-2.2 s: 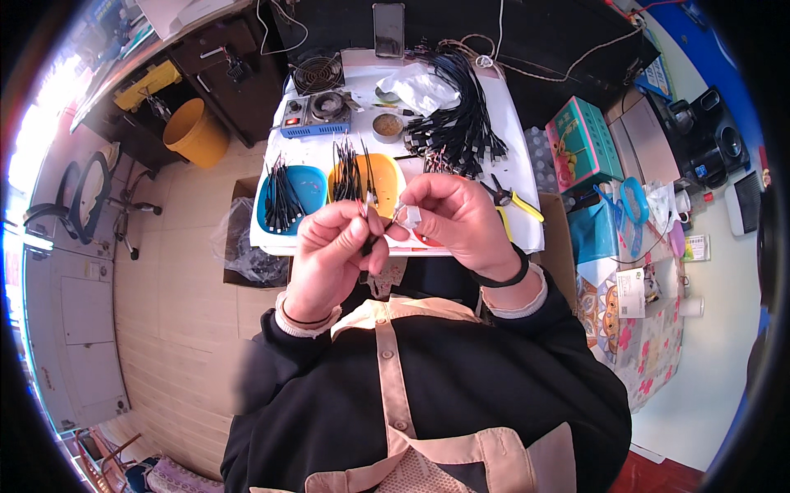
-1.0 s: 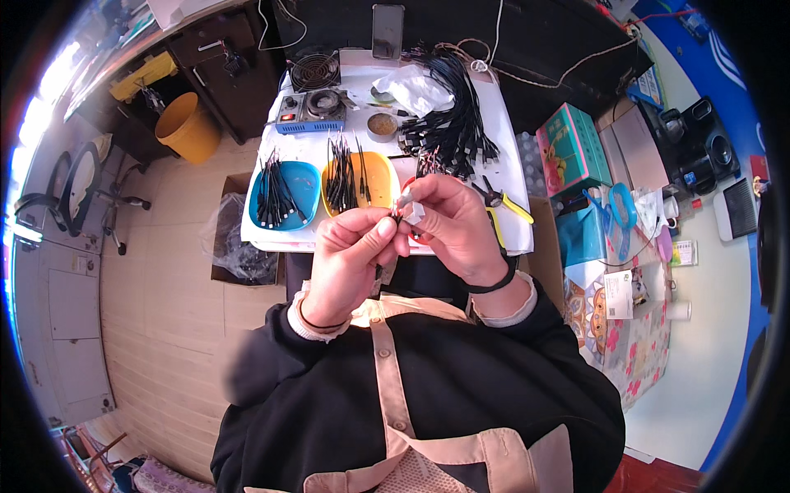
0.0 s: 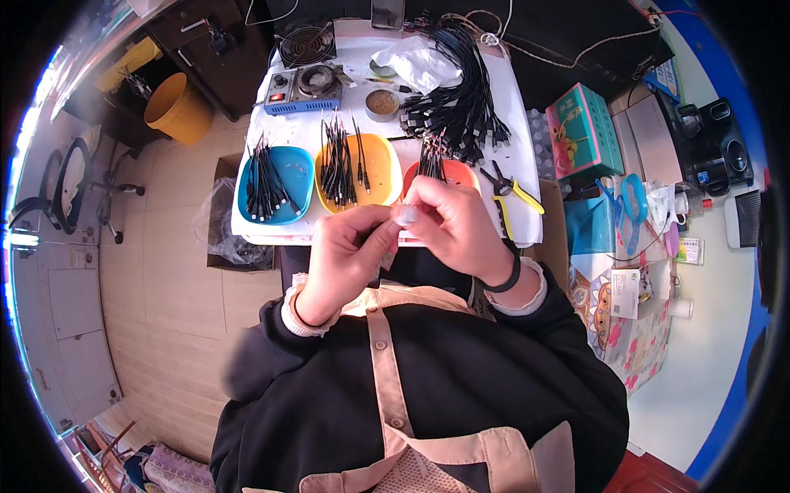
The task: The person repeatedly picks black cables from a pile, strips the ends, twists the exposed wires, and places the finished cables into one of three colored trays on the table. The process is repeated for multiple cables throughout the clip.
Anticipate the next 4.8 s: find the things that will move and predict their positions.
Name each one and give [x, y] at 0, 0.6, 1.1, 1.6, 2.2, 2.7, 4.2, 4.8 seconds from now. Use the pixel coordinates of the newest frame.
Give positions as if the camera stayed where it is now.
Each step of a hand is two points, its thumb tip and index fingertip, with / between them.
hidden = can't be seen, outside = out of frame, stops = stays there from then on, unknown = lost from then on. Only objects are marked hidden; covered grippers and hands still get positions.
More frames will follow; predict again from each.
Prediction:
black multi-head cable bundle: [393, 227] [389, 254] [398, 251] [395, 238] [395, 261] [396, 280] [395, 275] [402, 274]
left hand: [396, 223]/[403, 222] [387, 253]/[393, 263] [389, 263]/[399, 239] [396, 248]/[395, 241] [391, 267]/[394, 264] [390, 285]/[400, 278] [391, 273]/[396, 270] [398, 271]/[411, 269]
right hand: [405, 209]/[418, 213] [423, 253]/[417, 233] [421, 238]/[409, 243] [415, 231]/[410, 237] [417, 262]/[417, 249] [421, 282]/[416, 271] [417, 278]/[411, 277] [417, 266]/[417, 257]

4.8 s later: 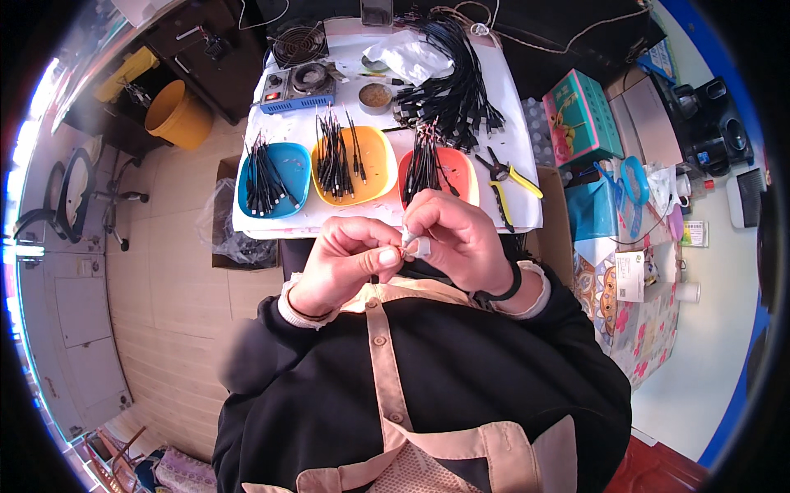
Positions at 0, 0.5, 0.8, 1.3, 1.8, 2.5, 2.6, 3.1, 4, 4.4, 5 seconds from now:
black multi-head cable bundle: [395, 255] [388, 191] [338, 197] [327, 222] [313, 205] [286, 212] [287, 212] [385, 171] hidden hidden hidden
left hand: [391, 253]/[404, 250] [389, 183]/[397, 187] [378, 96]/[375, 97] [375, 101]/[370, 103] [335, 87]/[336, 83] [294, 82]/[294, 83] [294, 83]/[296, 81] [388, 146]/[397, 133] [266, 171]/[261, 169] [269, 153]/[259, 156] [250, 144]/[247, 137]
right hand: [409, 247]/[409, 238] [428, 195]/[422, 182] [438, 174]/[432, 173] [439, 179]/[435, 178] [437, 185]/[435, 186] [417, 202]/[415, 201] [419, 201]/[416, 201] [380, 229]/[374, 208] [537, 188]/[534, 195] [465, 148]/[457, 145] [362, 132]/[370, 140]

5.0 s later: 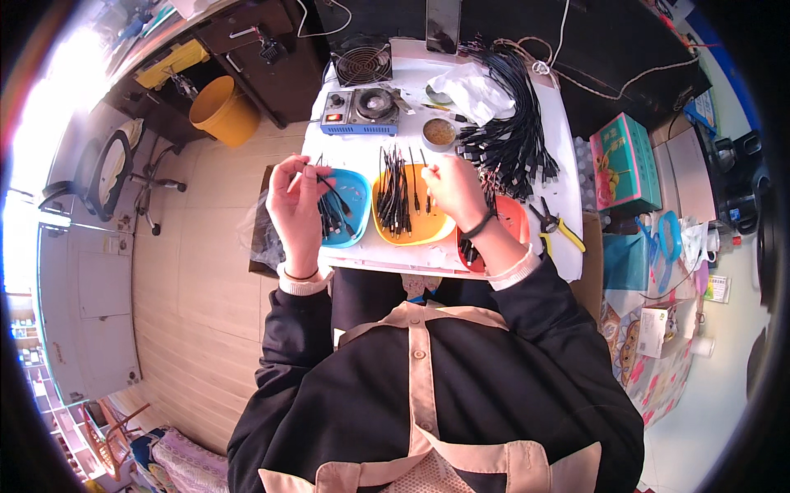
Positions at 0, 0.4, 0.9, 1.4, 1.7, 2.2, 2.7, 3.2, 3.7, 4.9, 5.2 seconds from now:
short black cable: [326, 186] [393, 251] [434, 271] [433, 274] [436, 285] [436, 298] [450, 255] [436, 236] [463, 246] [458, 251] [452, 241]
short black cable: [427, 182] [426, 253] [444, 269] [447, 279] [443, 292] [442, 305] [456, 255] [441, 234] [469, 246] [464, 250] [458, 239]
short black cable: hidden hidden hidden hidden hidden hidden hidden [489, 232] [470, 244] [463, 248] [456, 238]
left hand: [312, 170]/[308, 161] [387, 209]/[399, 209] [437, 238]/[447, 238] [438, 246]/[451, 242] [443, 254]/[455, 252] [435, 266]/[449, 262] [446, 259]/[454, 251] [440, 219]/[448, 216] [468, 220]/[479, 214] [469, 240]/[474, 248] [461, 228]/[468, 236]
right hand: [424, 168]/[430, 177] [427, 242]/[427, 242] [440, 259]/[444, 255] [462, 258]/[464, 251] [464, 246]/[462, 233] [465, 258]/[455, 251] [469, 237]/[457, 230] [496, 216]/[503, 219] [471, 250]/[473, 247] [521, 182]/[516, 180] [531, 129]/[540, 140]

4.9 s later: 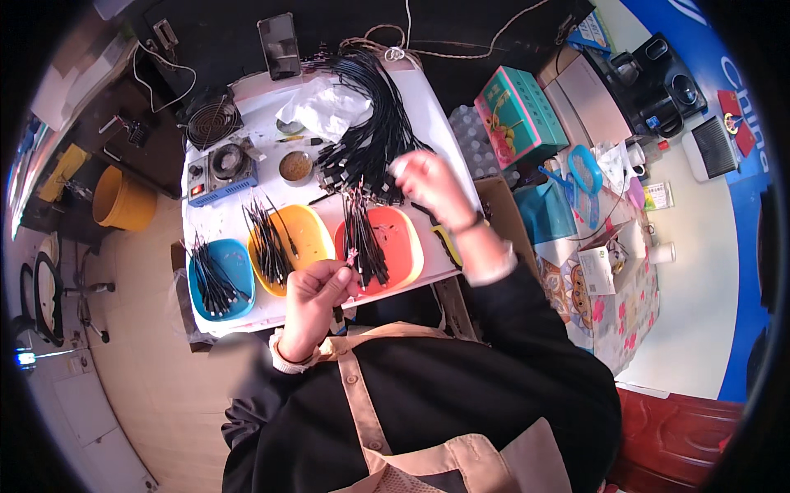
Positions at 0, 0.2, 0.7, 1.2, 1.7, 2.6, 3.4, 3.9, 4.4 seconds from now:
short black cable: [342, 286] [333, 278] [334, 241] [258, 317] [251, 366] [333, 358] [343, 349] [342, 355] [350, 370]
short black cable: [343, 286] [334, 278] [336, 241] [259, 317] [252, 365] [336, 357] [345, 349] [343, 354] [351, 369]
short black cable: [346, 281] [336, 273] [337, 241] [260, 317] [254, 365] [337, 357] [346, 349] [345, 355] [351, 370]
long black USB cable: hidden [404, 122] [396, 234] [285, 304] [260, 349] [335, 359] [342, 353] [341, 358] [347, 372]
left hand: [348, 271]/[358, 276] [337, 261]/[348, 266] [324, 215]/[345, 215] [243, 276]/[259, 274] [240, 353]/[251, 345] [328, 357]/[342, 349] [338, 357]/[348, 346] [337, 358]/[346, 354] [344, 369]/[355, 371]
right hand: [392, 185]/[388, 184] [400, 119]/[414, 127] [389, 186]/[397, 191] [336, 321]/[330, 314] [312, 338]/[300, 322] [347, 344]/[332, 340] [349, 335]/[334, 334] [349, 339]/[362, 332] [375, 365]/[362, 361]

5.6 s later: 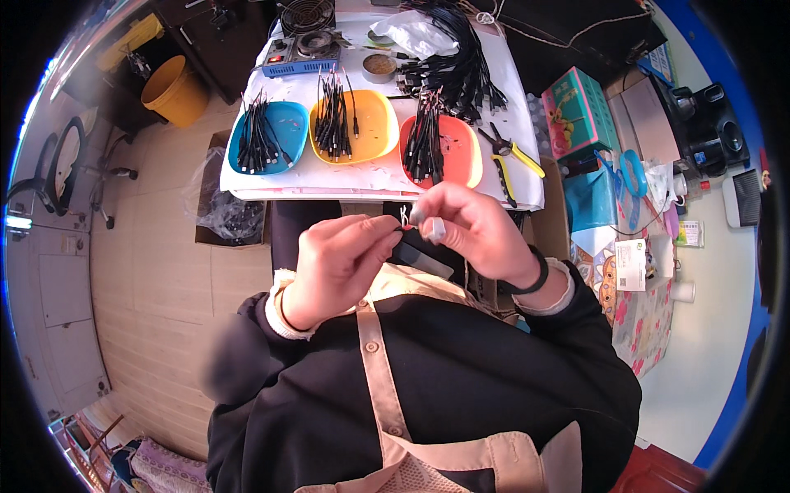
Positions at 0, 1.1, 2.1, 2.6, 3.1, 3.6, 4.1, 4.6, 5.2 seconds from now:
short black cable: [397, 229] [401, 246] [387, 243] [388, 247] [397, 243] [399, 188] [374, 57] [341, 50] [305, 44]
short black cable: [399, 229] [402, 246] [388, 243] [389, 247] [399, 243] [401, 188] [374, 57] [341, 50] [306, 45]
short black cable: [399, 230] [402, 247] [388, 245] [389, 249] [399, 245] [401, 190] [374, 58] [341, 51] [306, 46]
long black USB cable: [395, 232] [400, 247] [386, 244] [387, 249] [397, 245] [399, 190] [319, 151] [308, 178] [280, 175]
left hand: [390, 239]/[394, 219] [393, 247]/[402, 247] [386, 248]/[393, 243] [387, 245]/[397, 242] [389, 238]/[405, 233] [398, 183]/[411, 182] [382, 59]/[374, 57] [370, 72]/[363, 69] [309, 45]/[307, 44]
right hand: [426, 225]/[419, 218] [429, 241]/[422, 237] [422, 249]/[417, 230] [419, 248]/[413, 236] [414, 240]/[418, 229] [409, 185]/[415, 177] [442, 145]/[430, 136] [435, 154]/[425, 147] [422, 178]/[414, 170]

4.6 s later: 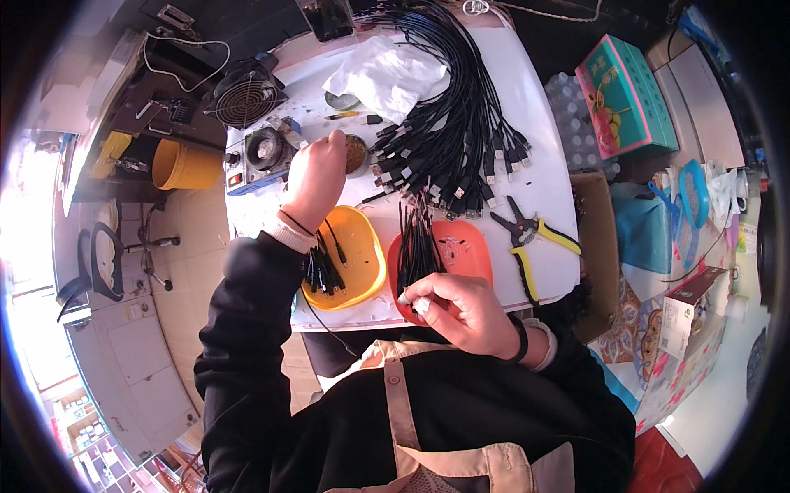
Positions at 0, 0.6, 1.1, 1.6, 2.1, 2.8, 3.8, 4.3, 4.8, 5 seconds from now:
short black cable: [289, 160] [253, 156] [258, 215] [279, 321] [703, 446] hidden hidden hidden hidden hidden
short black cable: [290, 160] [254, 156] [259, 215] [280, 321] [704, 446] hidden hidden hidden hidden hidden
short black cable: [290, 161] [255, 157] [260, 216] [282, 321] [703, 448] hidden hidden hidden hidden hidden
long black USB cable: [312, 311] [286, 317] [284, 314] [292, 355] [667, 431] hidden hidden hidden hidden hidden
short black cable: hidden hidden hidden hidden hidden hidden [221, 259] [286, 367] [340, 408] [351, 418]
short black cable: [336, 242] [336, 242] [336, 242] [336, 242] [336, 242] [336, 242] [342, 209] [313, 363] [356, 403] [355, 422]
left hand: [344, 149]/[334, 151] [257, 156]/[255, 154] [254, 156]/[255, 152] [263, 296]/[271, 287] [254, 317]/[250, 289] [244, 242]/[237, 245] [216, 240]/[216, 240] [240, 339]/[245, 328] [314, 393]/[323, 384] [327, 401]/[342, 402]
right hand: [424, 304]/[410, 297] [414, 326]/[404, 319] [407, 324]/[398, 317] [332, 357]/[316, 326] [674, 461]/[690, 418] [579, 210]/[575, 213] [340, 198]/[352, 201] [322, 356]/[320, 339] [370, 396]/[371, 388] [369, 394]/[369, 388]

